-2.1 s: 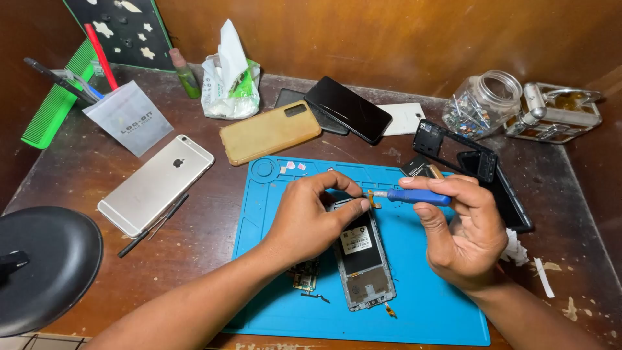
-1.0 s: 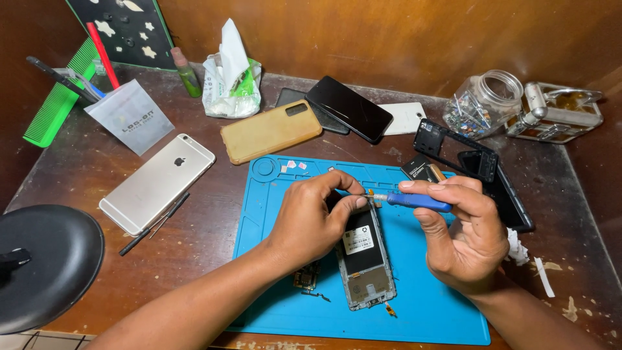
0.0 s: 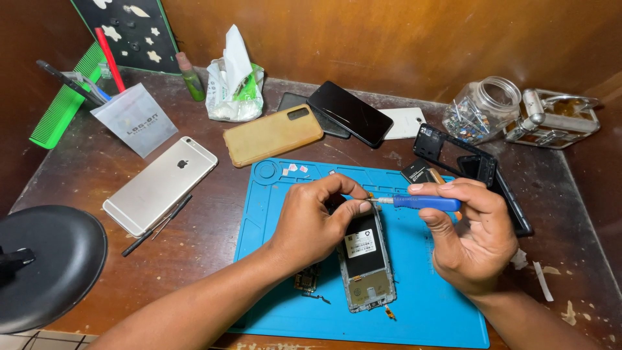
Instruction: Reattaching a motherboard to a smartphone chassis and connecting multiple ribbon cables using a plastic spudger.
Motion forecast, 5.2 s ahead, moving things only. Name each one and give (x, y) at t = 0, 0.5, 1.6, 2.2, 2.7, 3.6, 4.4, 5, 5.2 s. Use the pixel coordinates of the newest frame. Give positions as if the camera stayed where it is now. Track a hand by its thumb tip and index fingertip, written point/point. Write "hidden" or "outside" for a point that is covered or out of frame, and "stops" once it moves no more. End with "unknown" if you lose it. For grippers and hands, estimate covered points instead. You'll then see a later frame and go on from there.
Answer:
right hand: (424, 210)/(448, 193) (433, 199)/(450, 183) (436, 214)/(453, 197) (436, 211)/(453, 196) (435, 210)/(453, 196) (432, 216)/(448, 200) (430, 226)/(447, 195) stops

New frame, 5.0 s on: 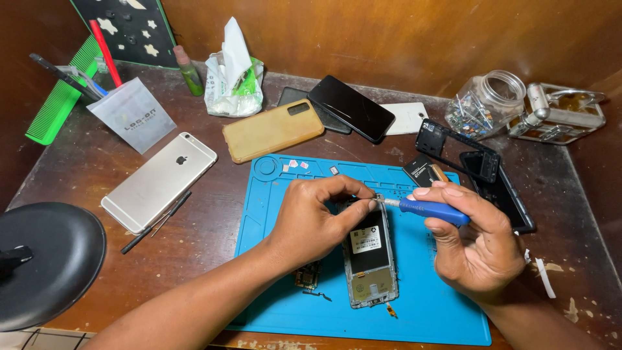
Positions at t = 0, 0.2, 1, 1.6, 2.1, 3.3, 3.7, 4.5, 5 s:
blue-handled screwdriver: (425, 209) (424, 208) (422, 208) (420, 207) (418, 206) (409, 203) (406, 201) (407, 204) (405, 208)
left hand: (373, 202)/(374, 198) (373, 202)/(372, 198) (373, 202)/(374, 198) (367, 214)/(371, 189) (366, 216)/(376, 195) stops
right hand: (434, 222)/(449, 195) (433, 221)/(449, 194) (429, 221)/(451, 195) (425, 218)/(438, 190) (423, 219)/(442, 195) (410, 218)/(425, 198) (417, 224)/(422, 196) (425, 213)/(420, 192) (410, 223)/(419, 200)

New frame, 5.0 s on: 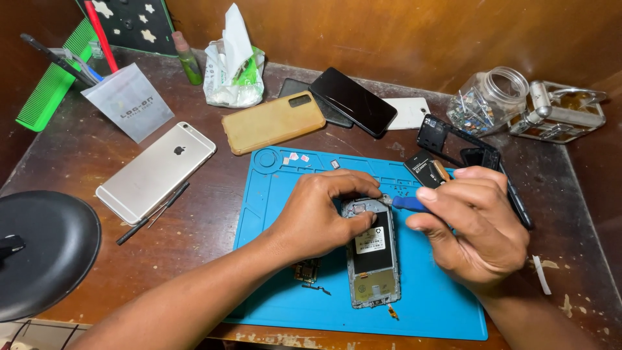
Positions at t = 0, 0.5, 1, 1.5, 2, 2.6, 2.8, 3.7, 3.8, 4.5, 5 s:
blue-handled screwdriver: (410, 204) (409, 200) (400, 201) (395, 204) (394, 205) (419, 192) (415, 195) (400, 201) (397, 202) (406, 206) (409, 208)
right hand: (414, 219)/(425, 197) (423, 211)/(422, 186) (412, 206)/(414, 189) (406, 209)/(406, 194) (402, 210)/(405, 193) (428, 200)/(440, 178) (425, 202)/(434, 181) (410, 207)/(414, 195) (408, 210)/(411, 200) (402, 219)/(423, 198) (401, 216)/(429, 201)

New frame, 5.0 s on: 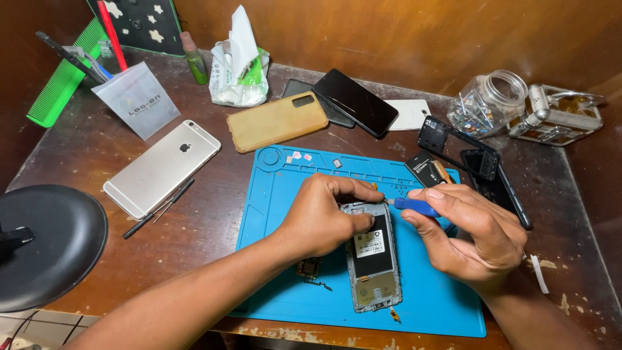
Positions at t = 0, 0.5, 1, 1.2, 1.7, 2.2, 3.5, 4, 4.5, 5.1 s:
blue-handled screwdriver: (411, 205) (410, 205) (410, 206) (455, 191) (433, 202) (426, 202) (423, 213) (445, 200) (447, 202) (451, 193)
gray smartphone chassis with white label: (371, 255) (371, 255) (372, 255) (369, 252) (367, 239) (373, 241) (373, 245) (374, 225) (376, 236) (370, 239)
left hand: (373, 220)/(382, 197) (371, 220)/(383, 197) (371, 219)/(382, 198) (370, 217)/(375, 194) (359, 205)/(368, 180) (363, 207)/(374, 179) (367, 216)/(370, 218) (359, 197)/(361, 204) (376, 216)/(384, 217) (376, 212)/(367, 224)
right hand: (403, 213)/(431, 198) (405, 209)/(434, 199) (400, 209)/(427, 196) (461, 194)/(493, 174) (393, 195)/(392, 191) (386, 207)/(385, 203) (392, 228)/(379, 220) (406, 214)/(402, 202) (403, 217)/(403, 206) (408, 200)/(409, 181)

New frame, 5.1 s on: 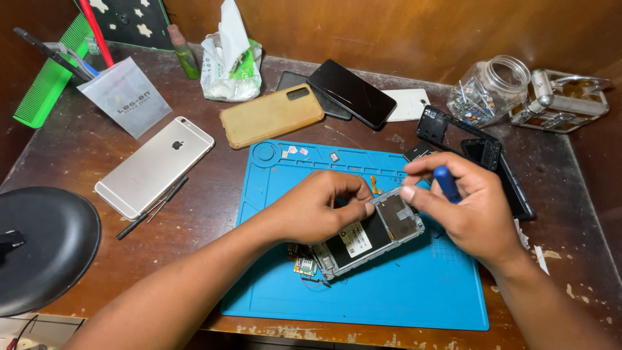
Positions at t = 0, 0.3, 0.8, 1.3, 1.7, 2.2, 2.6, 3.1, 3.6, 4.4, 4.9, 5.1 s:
blue-handled screwdriver: (447, 185) (447, 181) (400, 227) (424, 233) stops
gray smartphone chassis with white label: (367, 233) (354, 220) (342, 198) (338, 185) (345, 176) (350, 174) (344, 166) (343, 154) (328, 146) (333, 154) (360, 207) (362, 210)
small green phone motherboard: (304, 261) (304, 261) (304, 261) (304, 261) (307, 257) (309, 267) (313, 274) (319, 257) (319, 257) (344, 269) (414, 181) (409, 182)
left hand: (373, 205)/(363, 218) (357, 191)/(350, 202) (338, 171)/(341, 178) (324, 162)/(331, 164) (327, 151)/(330, 152) (332, 152)/(337, 151) (325, 146)/(331, 146) (321, 137)/(331, 135) (308, 131)/(317, 131) (318, 139)/(325, 141) (356, 182)/(361, 190) (358, 184)/(362, 193)
right hand: (405, 192)/(406, 173) (429, 180)/(421, 175) (393, 237)/(390, 225) (331, 269)/(363, 245) (319, 285)/(324, 220) (329, 277)/(307, 235) (329, 283)/(317, 248) (353, 232)/(362, 214) (367, 261)/(364, 253) (356, 265)/(351, 264) (428, 178)/(433, 148) (423, 182)/(437, 158)

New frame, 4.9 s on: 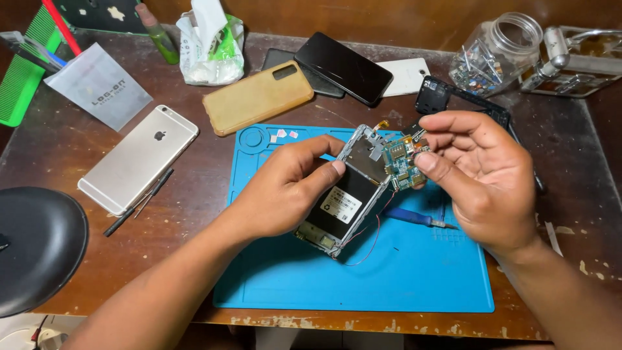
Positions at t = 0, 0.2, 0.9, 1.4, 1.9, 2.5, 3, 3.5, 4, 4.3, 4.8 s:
gray smartphone chassis with white label: (349, 192) (351, 195) (354, 205) (356, 208) (359, 207) (360, 208) (372, 203) (374, 207) (367, 215) (364, 214) (357, 205)
small green phone motherboard: (406, 161) (401, 163) (392, 171) (392, 172) (394, 169) (385, 173) (390, 168) (388, 170) (382, 177) (383, 177) (374, 166)
left hand: (343, 166)/(349, 175) (345, 168)/(351, 178) (352, 177)/(364, 182) (353, 180)/(365, 185) (354, 181)/(368, 183) (355, 185)/(370, 178) (359, 188)/(371, 180) (371, 204)/(365, 182) (375, 200)/(370, 170) (371, 195)/(368, 166) (360, 174)/(359, 163)
right hand: (421, 157)/(426, 123) (416, 161)/(431, 134) (405, 163)/(410, 149) (402, 168)/(410, 149) (408, 162)/(418, 145) (398, 162)/(397, 154) (403, 161)/(426, 139) (400, 164)/(419, 142) (399, 169)/(417, 146) (404, 169)/(424, 143) (439, 141)/(451, 124)

